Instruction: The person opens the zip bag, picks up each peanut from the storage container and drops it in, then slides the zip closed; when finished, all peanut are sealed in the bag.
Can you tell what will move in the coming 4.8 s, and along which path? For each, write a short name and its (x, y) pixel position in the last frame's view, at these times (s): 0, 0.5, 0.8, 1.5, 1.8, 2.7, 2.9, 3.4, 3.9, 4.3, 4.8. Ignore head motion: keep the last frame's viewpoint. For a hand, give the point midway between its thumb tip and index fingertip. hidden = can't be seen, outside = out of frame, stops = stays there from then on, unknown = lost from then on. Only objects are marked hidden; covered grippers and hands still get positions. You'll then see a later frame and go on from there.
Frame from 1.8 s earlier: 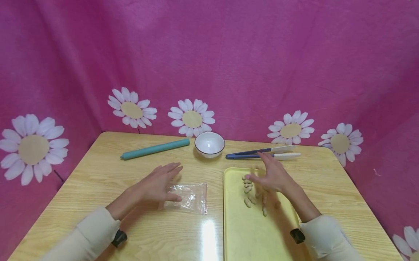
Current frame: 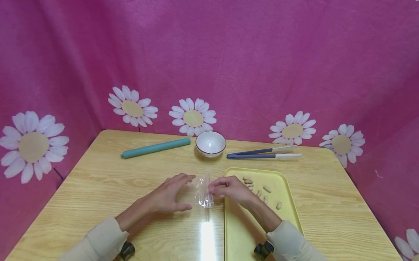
clear plastic zip bag: (197, 194) (197, 194) (197, 194) (200, 197) (203, 198) (203, 200) (204, 200) (204, 201) (207, 201) (207, 196) (205, 194)
left hand: (197, 188) (198, 189) (198, 190) (203, 181) (208, 185) (208, 190) (207, 189) (210, 186) (209, 194) (213, 196) (216, 187)

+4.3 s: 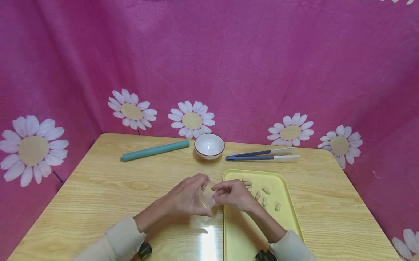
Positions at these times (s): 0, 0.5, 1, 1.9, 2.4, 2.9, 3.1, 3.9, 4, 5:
peanut in shell: (245, 180) (245, 180) (245, 180) (245, 180) (244, 175) (228, 176) (217, 181) hidden hidden hidden
left hand: (212, 197) (215, 189) (213, 188) (210, 187) stops
right hand: (216, 193) (215, 193) (233, 179) (247, 176) (246, 173) (230, 174) (222, 178) (225, 179) (228, 178) (248, 179)

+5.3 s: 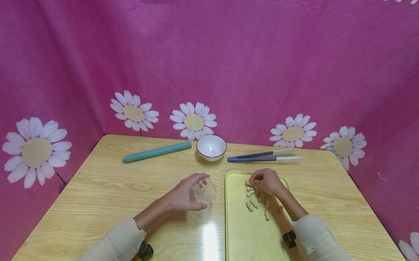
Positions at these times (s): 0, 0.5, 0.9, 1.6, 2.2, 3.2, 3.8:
peanut in shell: (249, 183) (237, 180) (220, 183) hidden hidden hidden hidden
peanut in shell: (249, 188) (249, 188) (249, 188) (249, 188) (249, 188) (249, 187) (235, 181)
right hand: (251, 179) (240, 177) (225, 179) (229, 182) (255, 181) (252, 185) (239, 180)

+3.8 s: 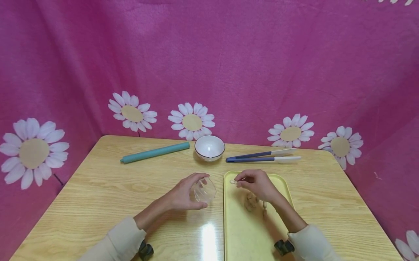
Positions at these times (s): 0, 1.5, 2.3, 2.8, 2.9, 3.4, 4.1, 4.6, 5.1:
peanut in shell: (249, 195) (249, 195) (249, 195) (245, 185) (243, 183) (220, 182) hidden hidden hidden
right hand: (238, 180) (244, 182) (250, 190) (247, 182) (245, 181) (225, 180) (220, 184) (246, 182) (264, 185)

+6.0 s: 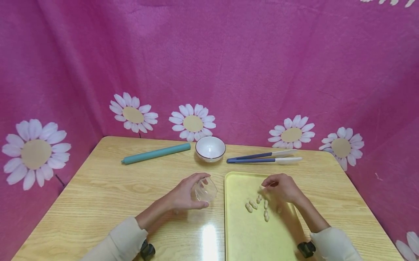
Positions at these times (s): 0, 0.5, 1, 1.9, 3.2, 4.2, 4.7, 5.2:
peanut in shell: (263, 188) (240, 185) (216, 188) hidden hidden hidden hidden hidden
peanut in shell: (259, 199) hidden hidden hidden (257, 198) (216, 184) hidden hidden
right hand: (264, 184) (241, 182) (219, 185) (244, 189) (259, 193) (222, 181) (221, 184) (238, 187)

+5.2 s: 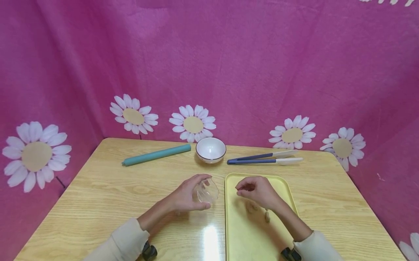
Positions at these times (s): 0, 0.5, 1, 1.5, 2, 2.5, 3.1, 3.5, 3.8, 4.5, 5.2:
peanut in shell: (254, 206) (254, 206) (253, 205) (252, 202) (242, 189) (220, 185) hidden hidden hidden hidden hidden
peanut in shell: (249, 209) (249, 209) (249, 209) (249, 209) (249, 209) (249, 209) (249, 209) (249, 209) (249, 209) (249, 209) (234, 190)
right hand: (239, 188) (253, 195) (253, 200) (251, 198) (242, 188) (222, 183) (226, 185) (242, 190) (249, 197) (248, 205) (238, 187)

